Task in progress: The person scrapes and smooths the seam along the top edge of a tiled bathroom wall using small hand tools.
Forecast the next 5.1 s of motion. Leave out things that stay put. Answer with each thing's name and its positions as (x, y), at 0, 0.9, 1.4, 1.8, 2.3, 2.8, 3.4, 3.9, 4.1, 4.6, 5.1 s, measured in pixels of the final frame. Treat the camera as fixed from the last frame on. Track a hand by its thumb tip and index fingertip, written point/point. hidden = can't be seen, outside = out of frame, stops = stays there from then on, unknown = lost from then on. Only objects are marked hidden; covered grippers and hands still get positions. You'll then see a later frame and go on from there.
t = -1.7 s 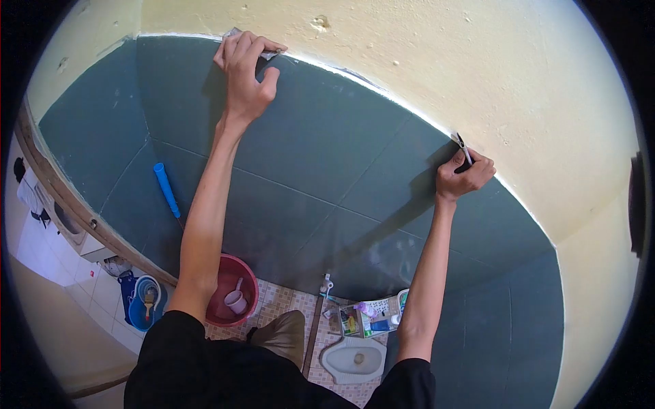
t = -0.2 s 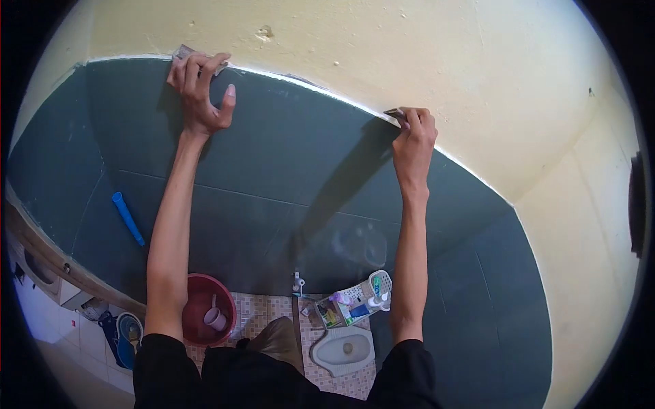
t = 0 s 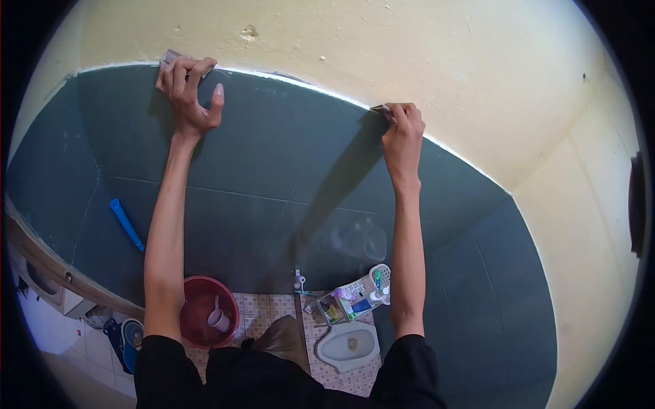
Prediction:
small dark folded sandpaper: (381, 109) (378, 112) (378, 108) (378, 108) (394, 104) (390, 100) (377, 104) (377, 102) (374, 106) (368, 95) (349, 89)
left hand: (220, 87)/(214, 62) (211, 65)/(210, 61) (216, 80)/(215, 64) stops
right hand: (391, 119)/(384, 110) (368, 110)/(380, 111) (368, 104)/(379, 107) (371, 104)/(378, 105) (384, 102)/(390, 102) (389, 98)/(390, 98) (385, 108)/(380, 97) (385, 104)/(382, 96) (380, 110)/(379, 102) (377, 99)/(373, 90) (354, 89)/(352, 85)

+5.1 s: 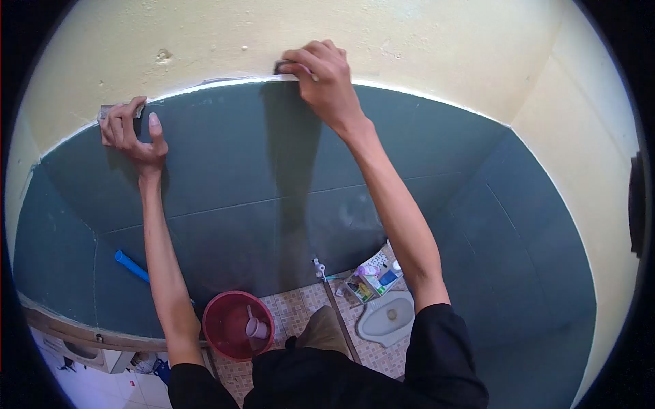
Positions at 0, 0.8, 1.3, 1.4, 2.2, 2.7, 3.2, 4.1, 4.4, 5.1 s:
small dark folded sandpaper: (283, 67) (323, 70) (336, 68) (313, 67) (341, 74) (332, 72) (295, 73) (290, 72) (339, 73) (345, 72)
right hand: (288, 66)/(284, 63) (334, 69)/(327, 63) (343, 67)/(338, 62) (321, 66)/(316, 63) (347, 72)/(342, 66) (340, 72)/(333, 65) (302, 72)/(295, 68) (304, 71)/(295, 65) (350, 75)/(343, 66) (353, 73)/(349, 65)

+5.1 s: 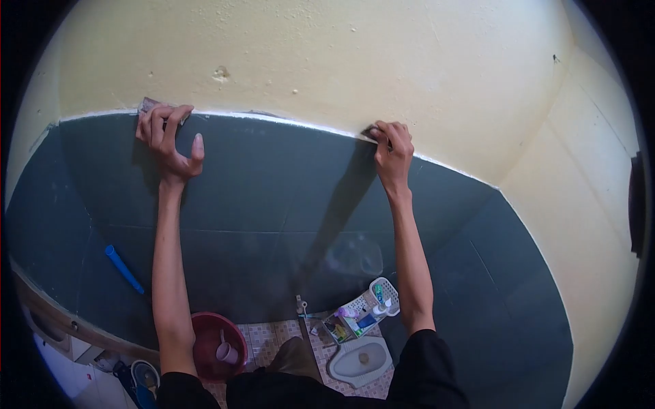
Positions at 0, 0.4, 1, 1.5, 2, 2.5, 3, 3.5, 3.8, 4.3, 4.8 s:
small dark folded sandpaper: (370, 132) (350, 129) (313, 121) (373, 133) (325, 124) (365, 130) (372, 136) (341, 126) (359, 131) (343, 128) (380, 137)
right hand: (377, 133)/(375, 126) (363, 132)/(357, 122) (321, 122)/(316, 116) (380, 134)/(377, 127) (338, 126)/(332, 118) (373, 130)/(370, 124) (380, 136)/(377, 130) (346, 127)/(344, 122) (366, 133)/(364, 126) (353, 131)/(348, 125) (389, 138)/(385, 129)

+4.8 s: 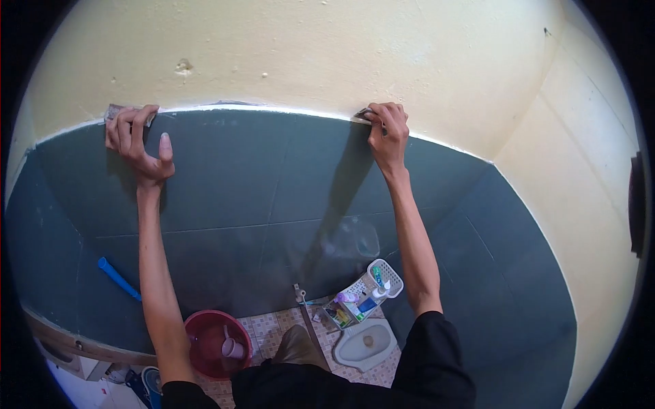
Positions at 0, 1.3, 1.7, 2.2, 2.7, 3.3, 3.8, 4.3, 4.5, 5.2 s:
small dark folded sandpaper: (363, 116) (317, 107) (330, 109) (325, 108) (328, 110) (343, 112) (329, 108) (322, 110) (345, 112) (315, 106)
right hand: (373, 116)/(368, 107) (330, 108)/(322, 100) (338, 110)/(334, 104) (340, 109)/(334, 102) (339, 110)/(334, 105) (352, 114)/(346, 105) (338, 106)/(332, 99) (337, 110)/(331, 103) (355, 111)/(350, 105) (335, 106)/(326, 98)

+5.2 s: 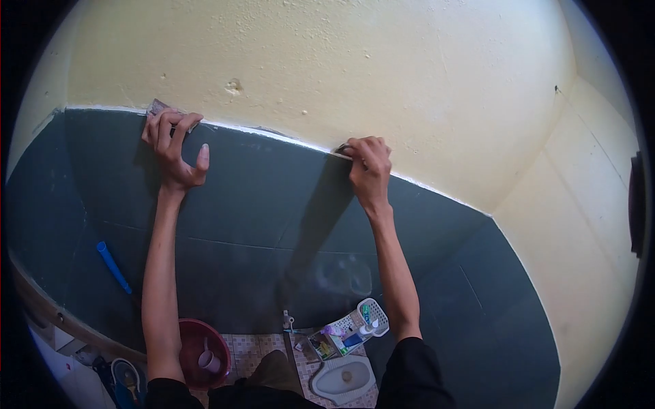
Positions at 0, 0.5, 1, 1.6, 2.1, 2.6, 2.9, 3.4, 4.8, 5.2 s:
small dark folded sandpaper: (343, 149) (345, 151) (347, 151) (363, 157) (369, 159) (371, 161) (415, 178) (421, 180) (410, 177) (414, 178)
right hand: (360, 152)/(354, 144) (355, 153)/(352, 146) (357, 152)/(353, 146) (373, 161)/(368, 154) (378, 162)/(373, 155) (380, 164)/(376, 156) (420, 182)/(418, 173) (425, 181)/(425, 174) (415, 180)/(415, 169) (417, 183)/(417, 173)

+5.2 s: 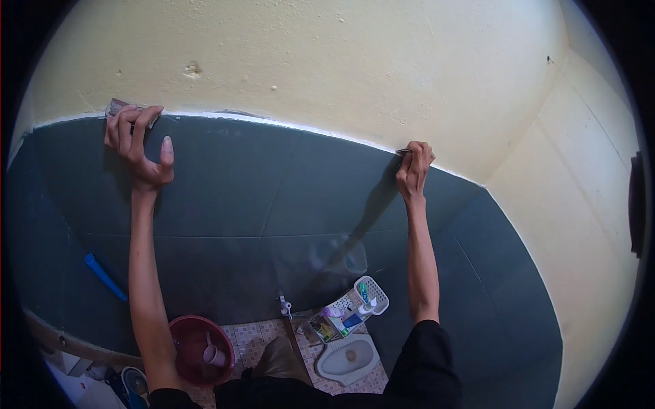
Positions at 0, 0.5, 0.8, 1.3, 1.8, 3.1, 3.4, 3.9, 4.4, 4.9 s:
small dark folded sandpaper: (403, 151) (402, 152) (407, 154) (428, 167) (315, 330) (299, 368) (293, 364) (286, 360) (295, 358) (298, 355)
left hand: (168, 140)/(159, 107) (169, 140)/(160, 108) (168, 140)/(159, 108) (168, 138)/(160, 105) (169, 136)/(158, 110) (157, 111)/(155, 103) (157, 113)/(157, 112) (162, 117)/(155, 118) stops
right hand: (407, 156)/(407, 146) (405, 156)/(407, 147) (411, 157)/(411, 150) (429, 169)/(433, 162) (319, 330)/(320, 327) (300, 369)/(301, 365) (294, 367)/(295, 362) (284, 356)/(285, 352) (295, 353)/(296, 350) (299, 352)/(301, 348)

